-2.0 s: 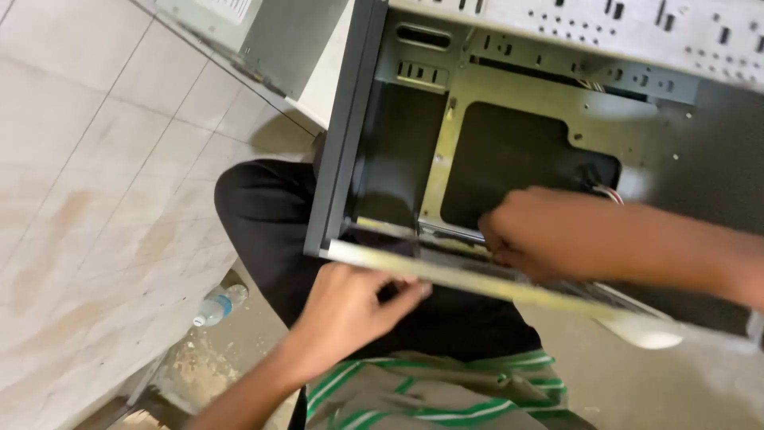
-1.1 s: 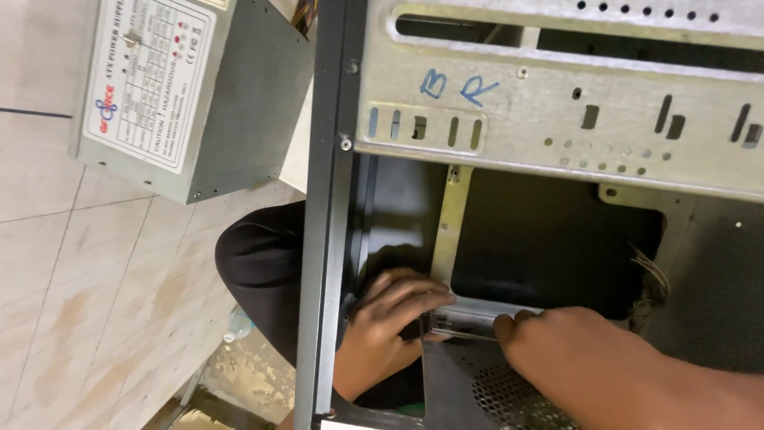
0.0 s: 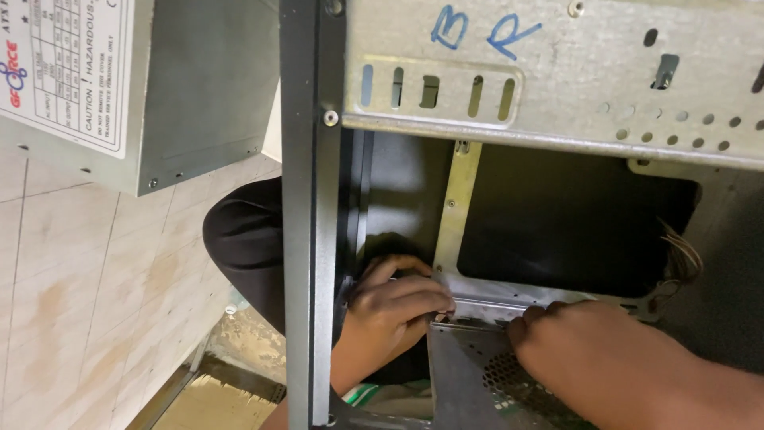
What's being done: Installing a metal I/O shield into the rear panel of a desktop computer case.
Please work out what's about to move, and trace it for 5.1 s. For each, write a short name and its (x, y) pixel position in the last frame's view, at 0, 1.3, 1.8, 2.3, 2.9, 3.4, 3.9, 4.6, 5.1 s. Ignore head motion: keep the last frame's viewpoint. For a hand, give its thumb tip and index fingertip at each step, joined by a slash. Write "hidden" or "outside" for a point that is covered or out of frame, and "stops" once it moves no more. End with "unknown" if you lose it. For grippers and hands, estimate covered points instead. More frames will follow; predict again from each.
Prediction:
metal I/O shield: (516, 318) (507, 294) (505, 282) (506, 287) (509, 295) (510, 313) (511, 312) (510, 311) (508, 300)
left hand: (432, 301)/(452, 303) (450, 311)/(447, 299) (437, 293)/(445, 300) (450, 309)/(447, 297) (435, 293)/(447, 297) (448, 301)/(449, 300) (445, 295)/(455, 298) (448, 300)/(448, 298) (449, 302)/(448, 298)
right hand: (560, 368)/(551, 366) (541, 327)/(525, 296) (546, 312)/(529, 284) (561, 327)/(519, 281) (570, 331)/(524, 298) (565, 358)/(526, 333) (576, 342)/(532, 324) (567, 352)/(529, 335) (567, 343)/(523, 325)

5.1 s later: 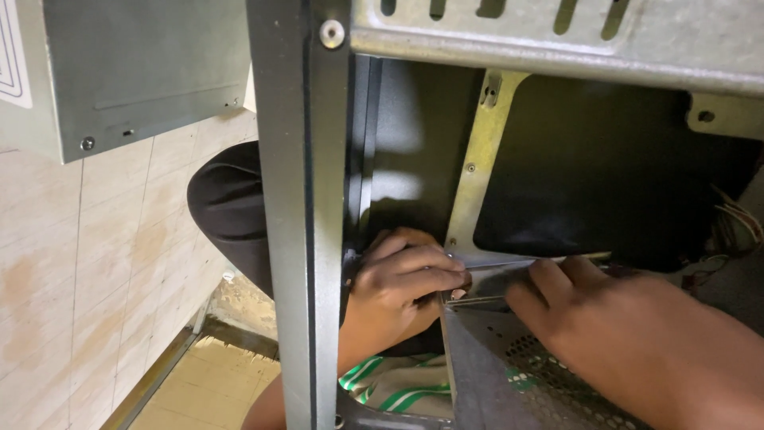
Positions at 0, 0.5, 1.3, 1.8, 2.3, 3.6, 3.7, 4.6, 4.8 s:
metal I/O shield: (528, 279) (535, 260) (538, 268) (534, 294) (533, 301) (532, 296) stops
left hand: (464, 283)/(462, 279) (460, 287)/(461, 278) (448, 281)/(451, 292) (455, 296)/(450, 298) (449, 299)/(442, 299) (480, 292)/(487, 283) (481, 294)/(487, 283) (476, 289)/(487, 283) (493, 292)/(493, 281)
right hand: (587, 323)/(539, 304) (556, 295)/(536, 280) (583, 315)/(543, 301) (580, 379)/(524, 317) (632, 318)/(602, 262) outside/(588, 312) outside/(580, 312) outside/(570, 302) outside/(574, 306)

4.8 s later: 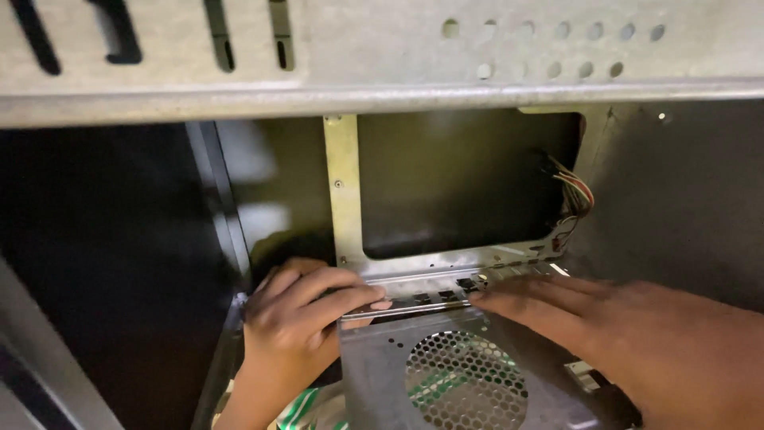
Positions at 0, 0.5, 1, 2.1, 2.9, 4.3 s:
left hand: (379, 307)/(380, 293) (358, 289)/(380, 302) (372, 302)/(366, 284) (340, 292)/(374, 308) (336, 279)/(366, 304) (352, 320)/(343, 305)
right hand: outside/(466, 295) outside/(462, 286) outside/(457, 275) outside/(457, 282) (524, 401)/(459, 278) (402, 329)/(379, 322)

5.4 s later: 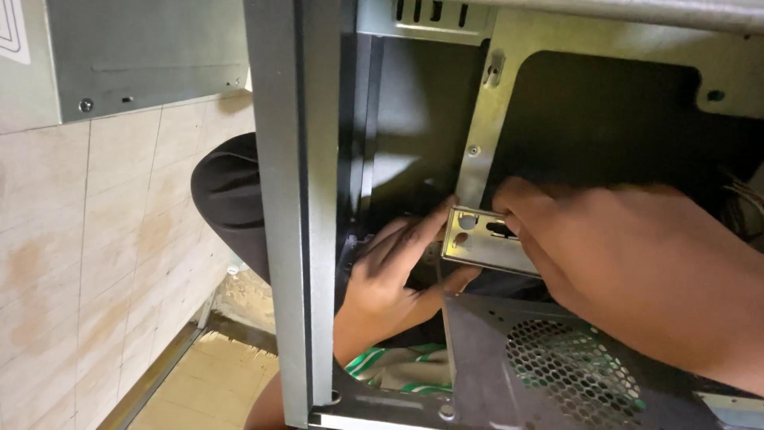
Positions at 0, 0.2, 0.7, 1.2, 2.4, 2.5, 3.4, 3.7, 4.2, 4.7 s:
metal I/O shield: (537, 248) (535, 248) (535, 252) (540, 259) (532, 270) (532, 272) (526, 278) (527, 281) (529, 282) (533, 279)
left hand: (473, 264)/(452, 207) (479, 275)/(445, 201) (478, 276)/(437, 200) (479, 270)/(458, 210) (471, 269)/(476, 224) (468, 267)/(476, 226) (443, 255)/(469, 239) (451, 260)/(456, 268) (442, 263)/(454, 274) (449, 261)/(458, 274)
right hand: (525, 237)/(518, 227) (512, 228)/(499, 224) (511, 232)/(522, 256) (516, 236)/(501, 252) (512, 290)/(509, 305) (509, 287)/(513, 311) (499, 305)/(493, 316) (502, 303)/(486, 316) (502, 309)/(514, 332) outside/(475, 298)

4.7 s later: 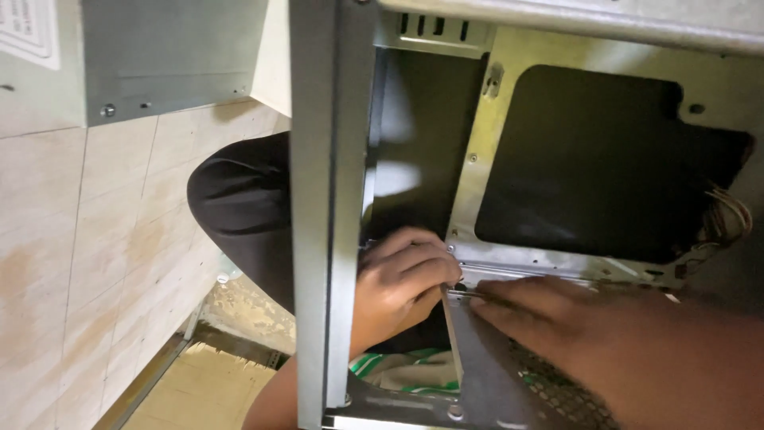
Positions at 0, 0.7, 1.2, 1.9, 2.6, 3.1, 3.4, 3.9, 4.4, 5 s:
metal I/O shield: (525, 284) (528, 287) (534, 283) (529, 278) (529, 286) (466, 319) (488, 382) outside (593, 255) (566, 238)
left hand: (444, 267)/(454, 280) (468, 350)/(453, 288) (467, 328)/(457, 289) (465, 325)/(449, 285) (464, 320)/(445, 284) (468, 341)/(449, 298) (454, 391)/(447, 385) outside (444, 307)/(440, 309) (404, 314)/(420, 299)
right hand: outside/(469, 303) outside/(464, 306) outside/(487, 361) outside/(507, 367) outside/(493, 364) outside/(493, 331) outside/(527, 332) outside (586, 252)/(537, 204) (602, 211)/(536, 228)

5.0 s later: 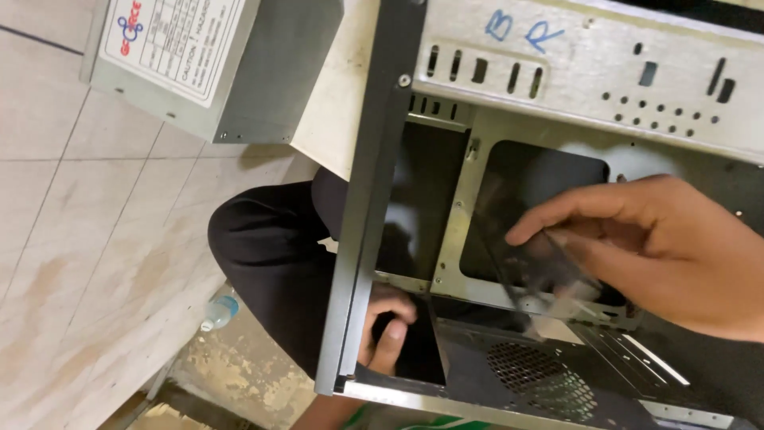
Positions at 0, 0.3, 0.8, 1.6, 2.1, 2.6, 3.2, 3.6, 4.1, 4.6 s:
metal I/O shield: (531, 260) (491, 207) (487, 229) (519, 257) (510, 231) (512, 247) (512, 268) (514, 270) (515, 236) (488, 248)
left hand: (400, 321)/(413, 315) (418, 303)/(434, 286) (463, 266)/(466, 265) (487, 268)/(488, 262) (457, 256)/(443, 216) (459, 249)/(442, 241) (438, 265)/(453, 246) (440, 273)/(457, 259) (413, 268)/(449, 234) (454, 287)/(458, 236)
right hand: (556, 238)/(509, 253) (547, 247)/(511, 245) (533, 257)/(498, 198) (552, 254)/(504, 198) (534, 243)/(507, 197) (537, 245)/(507, 209) (538, 293)/(503, 279) (550, 297)/(510, 285) (536, 285)/(510, 268) (532, 289)/(515, 272)

